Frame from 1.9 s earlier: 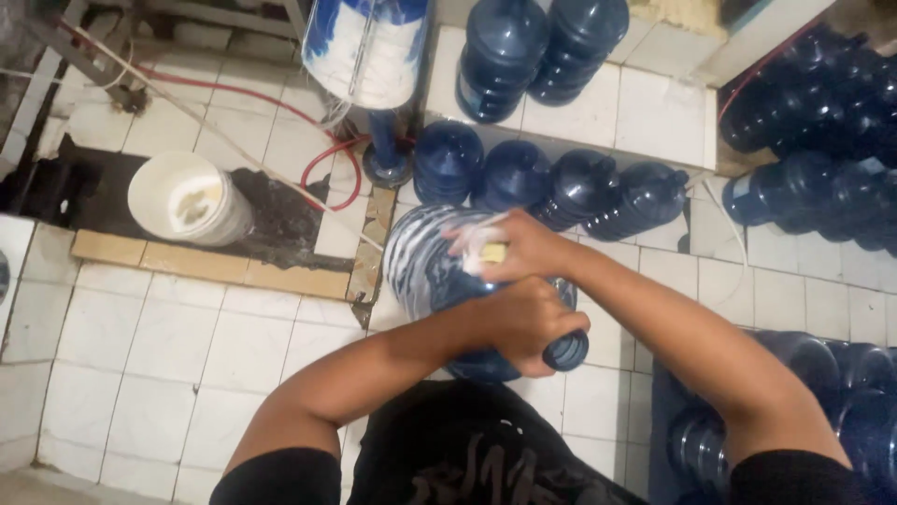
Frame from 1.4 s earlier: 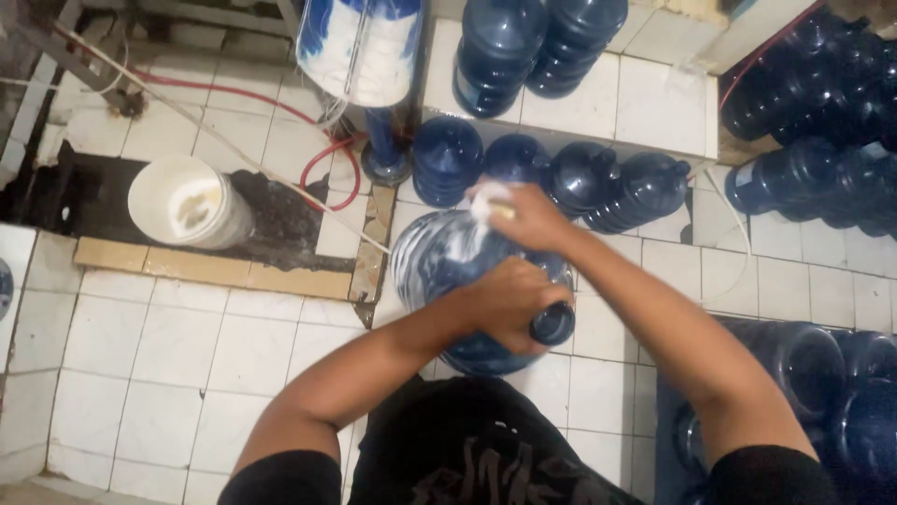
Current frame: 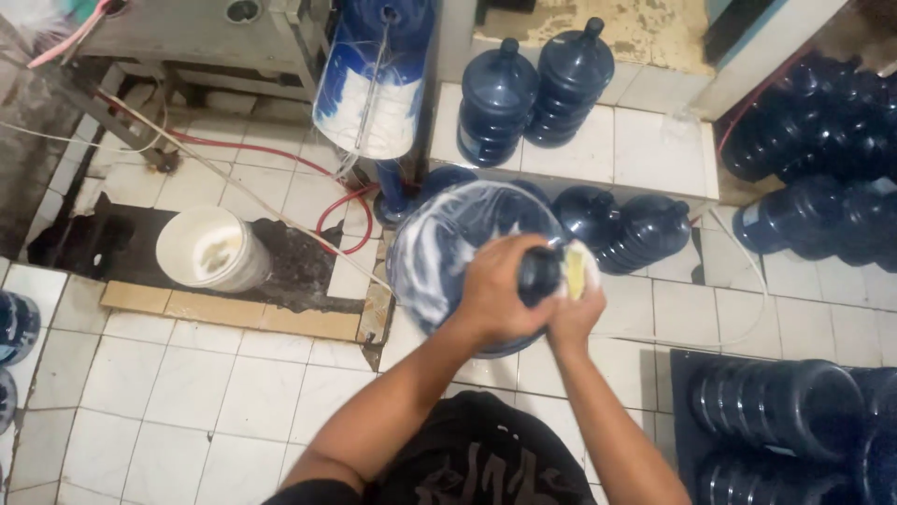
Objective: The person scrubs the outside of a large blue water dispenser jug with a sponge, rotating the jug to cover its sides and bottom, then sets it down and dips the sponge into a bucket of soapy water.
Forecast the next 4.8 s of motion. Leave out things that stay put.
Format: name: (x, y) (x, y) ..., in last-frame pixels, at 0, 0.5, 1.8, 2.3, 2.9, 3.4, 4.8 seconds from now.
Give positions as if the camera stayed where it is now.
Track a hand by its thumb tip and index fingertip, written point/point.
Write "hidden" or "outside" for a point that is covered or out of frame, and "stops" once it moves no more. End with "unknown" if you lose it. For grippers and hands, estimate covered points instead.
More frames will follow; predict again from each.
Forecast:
soapy blue water jug: (469, 267) (427, 264) (448, 252) (494, 292) (522, 286) (506, 289) (480, 309)
yellow and green sponge: (576, 271) (491, 267) (489, 280) (535, 269) (613, 286) hidden hidden
left hand: (550, 291)/(543, 246) (477, 226)/(462, 200) (465, 249)/(448, 228) (507, 289)/(499, 266) (516, 300)/(507, 273) (413, 320)/(390, 279) (285, 293)/(287, 291)
right hand: (556, 268)/(571, 245) (486, 274)/(487, 249) (488, 276)/(482, 241) (532, 282)/(520, 257) (594, 286)/(594, 257) (628, 296)/(608, 280) (581, 285)/(558, 251)

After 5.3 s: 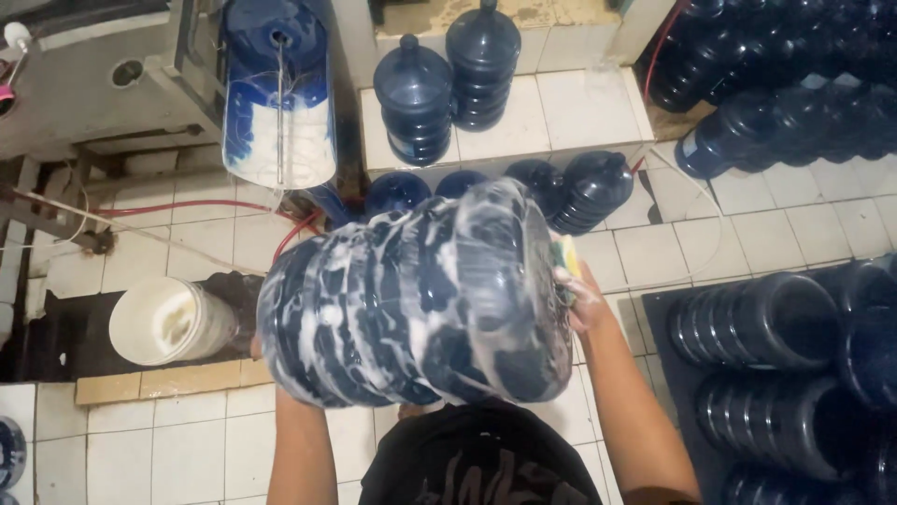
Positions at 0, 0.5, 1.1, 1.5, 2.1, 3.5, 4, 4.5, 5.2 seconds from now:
soapy blue water jug: (418, 302) (465, 292) (483, 276) (459, 305) (467, 252) hidden hidden hidden hidden
yellow and green sponge: (566, 258) (610, 244) (642, 170) (594, 220) (641, 175) (440, 360) (465, 263) (461, 285) (409, 283)
left hand: (286, 287)/(305, 276) (312, 309)/(345, 291) unknown
right hand: (556, 271)/(540, 236) (570, 262)/(574, 209) (606, 194)/(598, 151) (564, 237)/(556, 181) (638, 217)/(589, 170) (437, 339)/(404, 304) (468, 271)/(433, 235) (459, 290)/(434, 249) (414, 318)/(377, 282)

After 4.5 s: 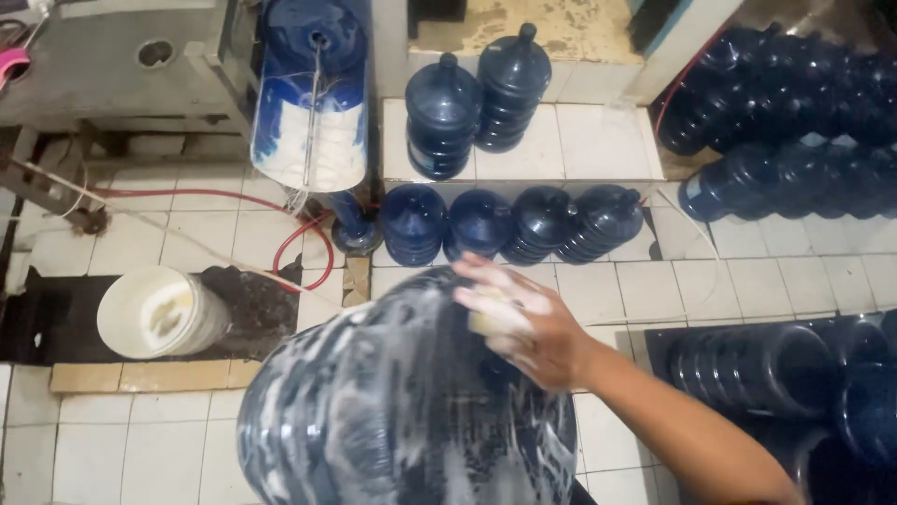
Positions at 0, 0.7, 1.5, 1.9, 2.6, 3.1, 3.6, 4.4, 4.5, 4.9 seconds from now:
soapy blue water jug: hidden hidden hidden hidden (540, 337) (513, 302) (517, 286) (502, 318) (500, 321) (512, 343)
yellow and green sponge: (493, 316) (446, 313) (478, 311) (521, 362) (640, 309) (608, 342) (618, 365) (599, 205) (634, 247) (514, 195)
right hand: (492, 322)/(467, 277) (449, 350)/(412, 309) (490, 326)/(443, 292) (531, 372)/(479, 316) (623, 335)/(574, 295) (589, 343)/(550, 300) (628, 367)/(570, 318) (617, 215)/(576, 190) (637, 238)/(589, 203) (521, 201)/(505, 202)

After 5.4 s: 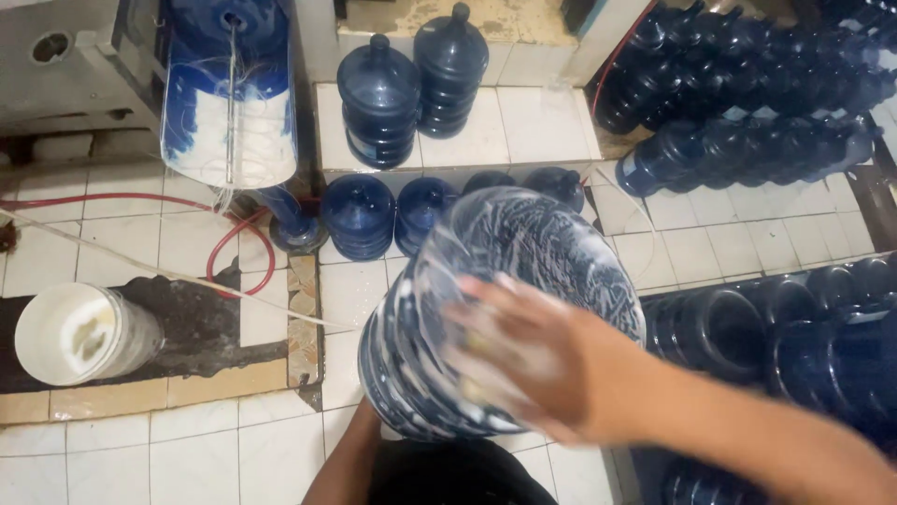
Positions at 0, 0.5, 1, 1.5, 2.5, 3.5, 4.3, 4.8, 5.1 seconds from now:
soapy blue water jug: (491, 316) (449, 272) (398, 310) (289, 411) outside outside outside stops
yellow and green sponge: (491, 362) (585, 229) hidden hidden outside (246, 483) (277, 405) (323, 356) (325, 339)
white plastic bucket: (84, 334) (84, 334) (84, 334) (84, 334) (84, 334) (84, 334) (84, 334) (84, 334) (265, 331)
left hand: (436, 353)/(429, 320) (422, 379)/(417, 345) outside/(275, 447) outside outside outside (159, 454)/(159, 437) (216, 361)/(196, 357) (225, 347)/(215, 339)
right hand: (498, 402)/(462, 352) (581, 241)/(572, 211) (447, 276)/(425, 273) (277, 392)/(261, 409) outside (244, 464)/(230, 466) (279, 389)/(280, 382) (312, 354)/(316, 351) (311, 350)/(314, 346)

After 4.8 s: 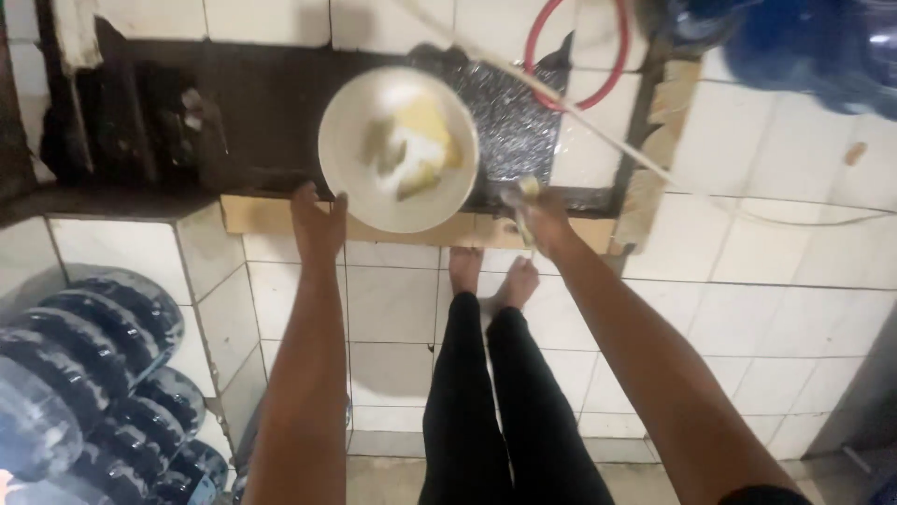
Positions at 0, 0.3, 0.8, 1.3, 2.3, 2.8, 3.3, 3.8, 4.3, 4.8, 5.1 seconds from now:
yellow and green sponge: (527, 203) (502, 147) (549, 219) (652, 296) (626, 270) outside outside outside outside outside (783, 491)
white plastic bucket: (398, 150) (409, 131) (456, 181) (584, 236) (578, 214) (566, 239) stops
left hand: (344, 200)/(310, 188) (351, 161)/(332, 143) (380, 211)/(368, 193) (500, 218)/(493, 206) (507, 218)/(492, 186) (732, 413)/(740, 369) (896, 169)/outside (872, 83)/outside outside unknown
right hand: (507, 199)/(511, 190) (479, 164)/(483, 159) (525, 228)/(540, 212) (626, 292)/(634, 284) (603, 270)/(616, 278) outside outside outside outside (818, 399)/(767, 380) outside

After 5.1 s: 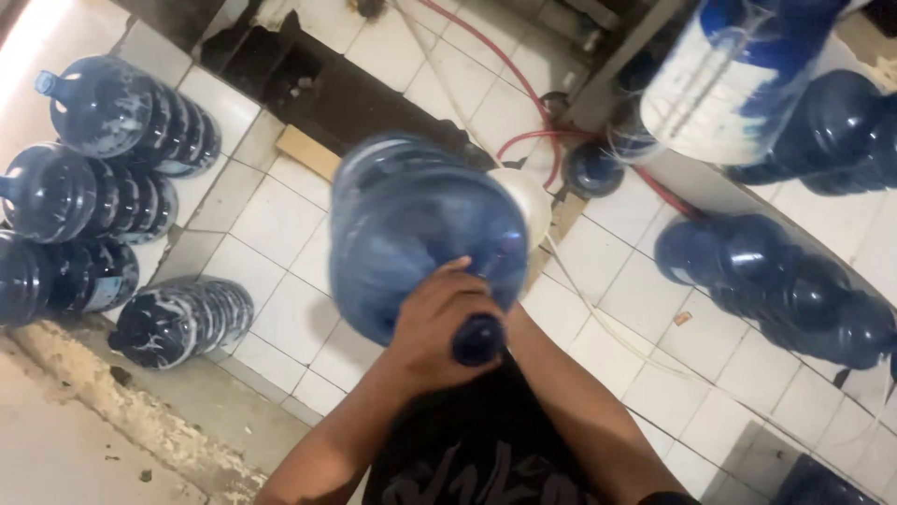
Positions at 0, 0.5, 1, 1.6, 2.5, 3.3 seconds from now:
yellow and green sponge: (596, 287) (487, 224) (563, 259) (548, 216) (502, 234) (532, 199)
blue water jug: (428, 245) (206, 154) outside outside hidden hidden
left hand: (503, 348)/(493, 307) (270, 208)/(234, 183) (361, 34)/outside outside unknown
right hand: (469, 256)/(445, 256) (497, 203)/(477, 194) (586, 252)/(575, 237) (574, 205)/(566, 198) (517, 248)/(518, 236) (527, 180)/(543, 195)

